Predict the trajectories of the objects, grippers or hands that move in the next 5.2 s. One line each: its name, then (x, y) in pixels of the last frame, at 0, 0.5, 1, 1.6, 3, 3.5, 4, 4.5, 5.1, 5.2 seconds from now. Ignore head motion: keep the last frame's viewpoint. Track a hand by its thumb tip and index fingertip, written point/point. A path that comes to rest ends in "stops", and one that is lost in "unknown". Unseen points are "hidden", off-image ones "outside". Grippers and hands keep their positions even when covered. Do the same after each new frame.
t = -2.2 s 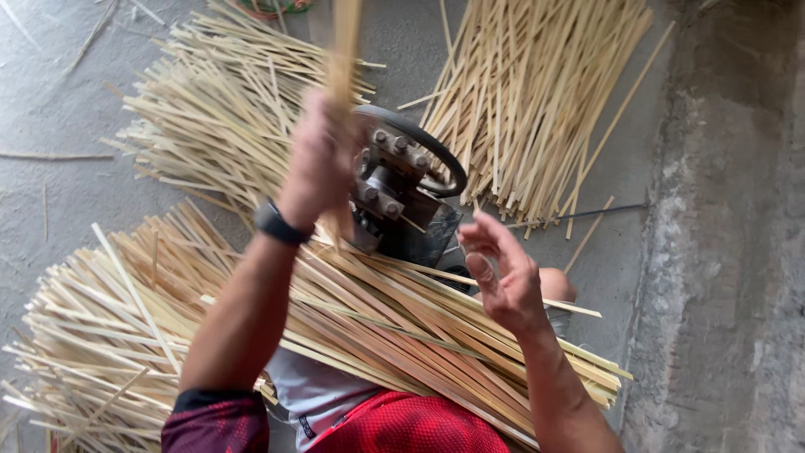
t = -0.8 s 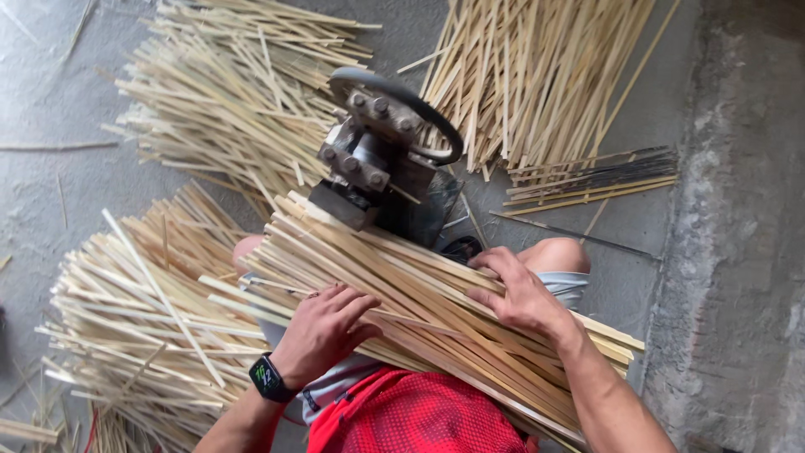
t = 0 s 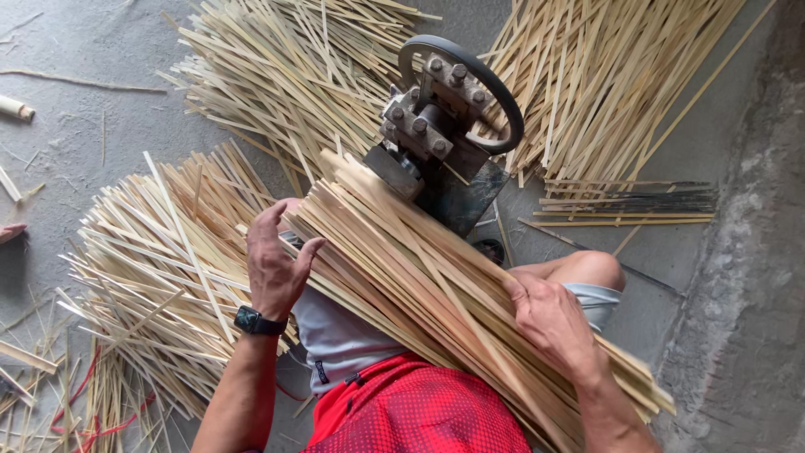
bunch of pale bamboo strips: hidden hidden hidden hidden (305, 17) (307, 16) (280, 24) (293, 17) (319, 15) (318, 16)
left hand: (327, 245)/(284, 203) (286, 205)/(249, 180) (325, 86)/(315, 69) (339, 52)/(346, 55) (328, 49)/(340, 63) (340, 50)/(355, 57) (308, 49)/(330, 53) (321, 49)/(337, 59) (345, 53)/(356, 65) (344, 52)/(356, 64)
right hand: (512, 278)/(510, 286) (525, 278)/(527, 267) (574, 286)/(573, 274) (578, 256)/(578, 249) (587, 271)/(590, 262) (538, 274)/(542, 263) (581, 302)/(581, 292) (605, 296)/(615, 289) (578, 298)/(582, 289) (582, 289)/(585, 284)

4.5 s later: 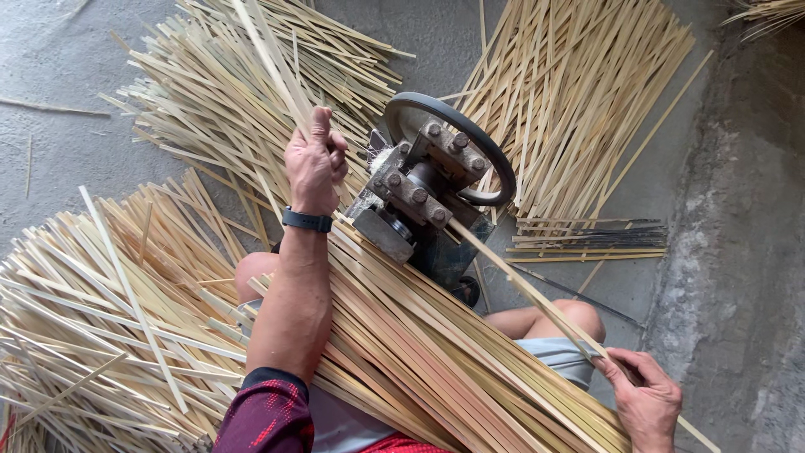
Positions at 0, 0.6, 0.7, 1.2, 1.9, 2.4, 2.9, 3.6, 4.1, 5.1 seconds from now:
bunch of pale bamboo strips: (280, 76) (313, 77) (312, 78) (243, 72) (281, 52) (251, 94) (292, 93) (292, 92) (283, 96) (262, 93)
left hand: (313, 111)/(328, 118) (341, 118)/(351, 128) (340, 117)/(352, 127) (296, 115)/(319, 114) (334, 100)/(351, 106) (297, 124)/(306, 111) (339, 121)/(341, 120) (319, 116)/(336, 125) (319, 118)/(325, 125) (297, 114)/(309, 126)
right hand: (600, 359)/(609, 351) (571, 355)/(574, 345) (577, 350)/(579, 343) (572, 308)/(575, 303) (521, 273)/(521, 259) (576, 324)/(580, 313) (548, 321)/(557, 304) (578, 350)/(577, 334) (544, 318)/(549, 294) (614, 363)/(612, 360)

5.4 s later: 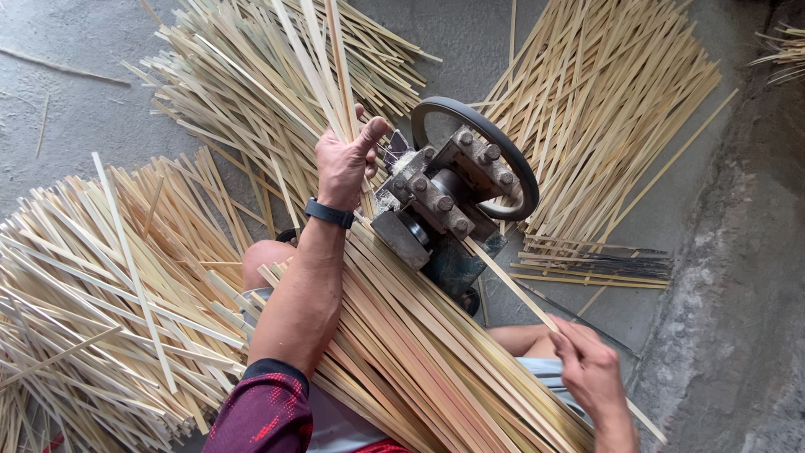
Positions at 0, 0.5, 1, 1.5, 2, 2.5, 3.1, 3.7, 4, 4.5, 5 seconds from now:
bunch of pale bamboo strips: (333, 82) (338, 77) (296, 77) (335, 78) (324, 78) (303, 78) (333, 78) (291, 77) (317, 76) (317, 80) (287, 78)
left hand: (374, 122)/(365, 110) (377, 113)/(380, 116) (330, 102)/(343, 111) (375, 119)/(369, 115) (363, 111)/(365, 112) (340, 107)/(338, 106) (370, 114)/(369, 113) (328, 103)/(338, 116) (358, 115)/(352, 110) (363, 111)/(358, 109) (326, 99)/(336, 110)
right hand: (554, 335)/(554, 320) (512, 371)/(513, 362) (622, 388)/(623, 388) (559, 337)/(565, 326) (526, 378)/(531, 375) (611, 386)/(613, 378) (511, 372)/(519, 349) (616, 388)/(614, 384) (566, 347)/(569, 334) (517, 368)/(518, 363) (617, 385)/(614, 380)

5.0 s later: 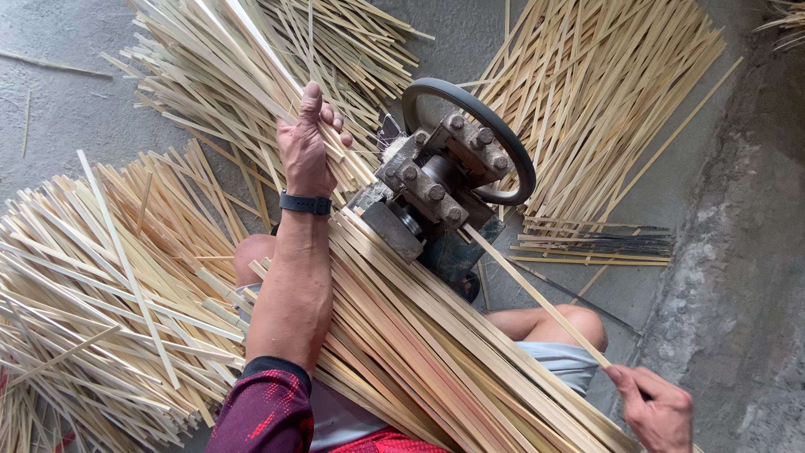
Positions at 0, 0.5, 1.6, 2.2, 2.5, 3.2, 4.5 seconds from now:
bunch of pale bamboo strips: (267, 69) (309, 74) (312, 79) (305, 82) (277, 75) (305, 78) (311, 82)
left hand: (309, 89)/(320, 101) (358, 113)/(342, 97) (353, 114)/(343, 104) (348, 104)/(337, 97) (317, 96)/(322, 90) (351, 104)/(328, 96) (359, 104)/(360, 98)
right hand: (615, 370)/(612, 365) (532, 318)/(568, 292) (559, 324)/(561, 311) (511, 355)/(516, 346) (607, 363)/(610, 357) (489, 351)/(492, 340) (484, 350)/(490, 337)

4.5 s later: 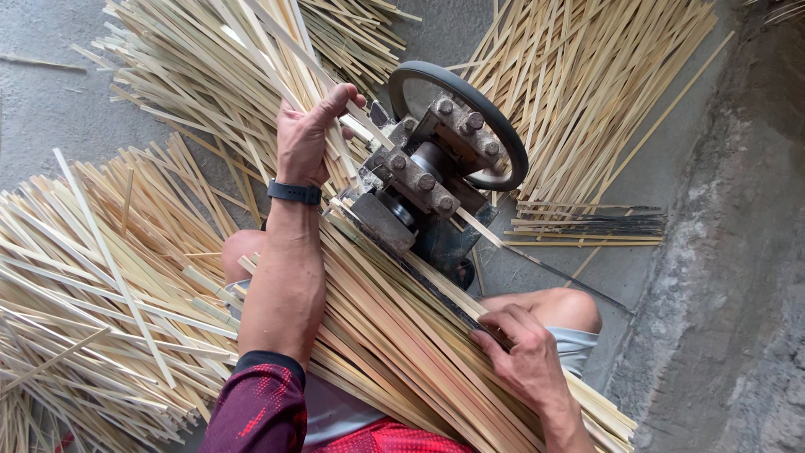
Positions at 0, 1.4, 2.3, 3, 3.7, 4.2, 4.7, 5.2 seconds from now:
bunch of pale bamboo strips: (287, 65) (91, 314) stops
small bunch of dark bamboo strips: hidden hidden (545, 291) (304, 67) (291, 45) (303, 52) (300, 55) (291, 58)
left hand: (342, 89)/(342, 83) (141, 222)/(70, 220) (341, 72)/(349, 72) (336, 73)/(352, 66) (326, 74)/(338, 75) (337, 76)/(348, 84) (323, 70)/(343, 80) (294, 68)/(324, 68)
right hand: (478, 336)/(484, 323) (504, 324)/(505, 312) (550, 300)/(553, 283) (512, 324)/(514, 317) (596, 325)/(596, 321) (514, 326)/(516, 313) (507, 340)/(510, 332) (610, 352)/(615, 345)

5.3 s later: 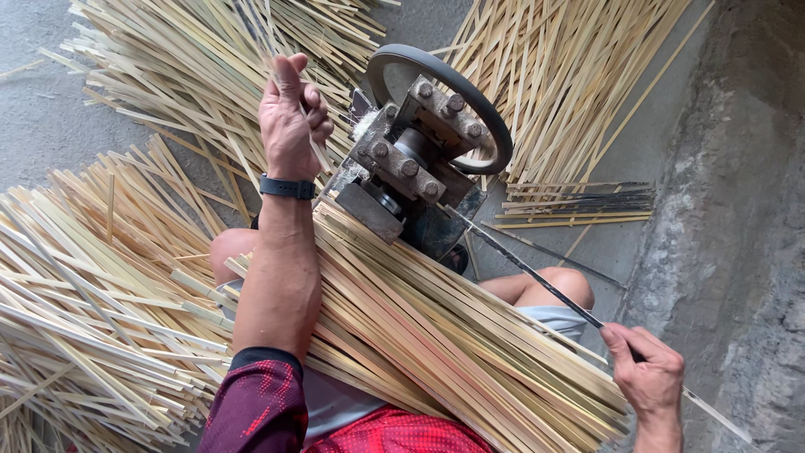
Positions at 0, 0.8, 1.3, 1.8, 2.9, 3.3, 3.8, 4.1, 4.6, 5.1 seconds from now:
small bunch of dark bamboo strips: (268, 57) (279, 57) (263, 57) (255, 59) (271, 37) (281, 30) (485, 54) (673, 208) (660, 204) (660, 204)
left hand: (277, 65)/(304, 63) (310, 70)/(320, 79) (298, 66)/(310, 78) (272, 68)/(296, 68) (331, 88)/(319, 79) (325, 78)/(330, 80) (430, 184)/(432, 172) (506, 279)/(513, 266) (541, 291)/(541, 237) (415, 190)/(416, 151)
right hand: (603, 327)/(607, 321) (478, 332)/(483, 320) (497, 331)/(501, 325) (549, 339)/(550, 318) (517, 285)/(528, 261) (510, 297)/(515, 282) (506, 299)/(500, 234) (538, 260)/(529, 246) (572, 248)/(567, 241) (497, 286)/(492, 279)

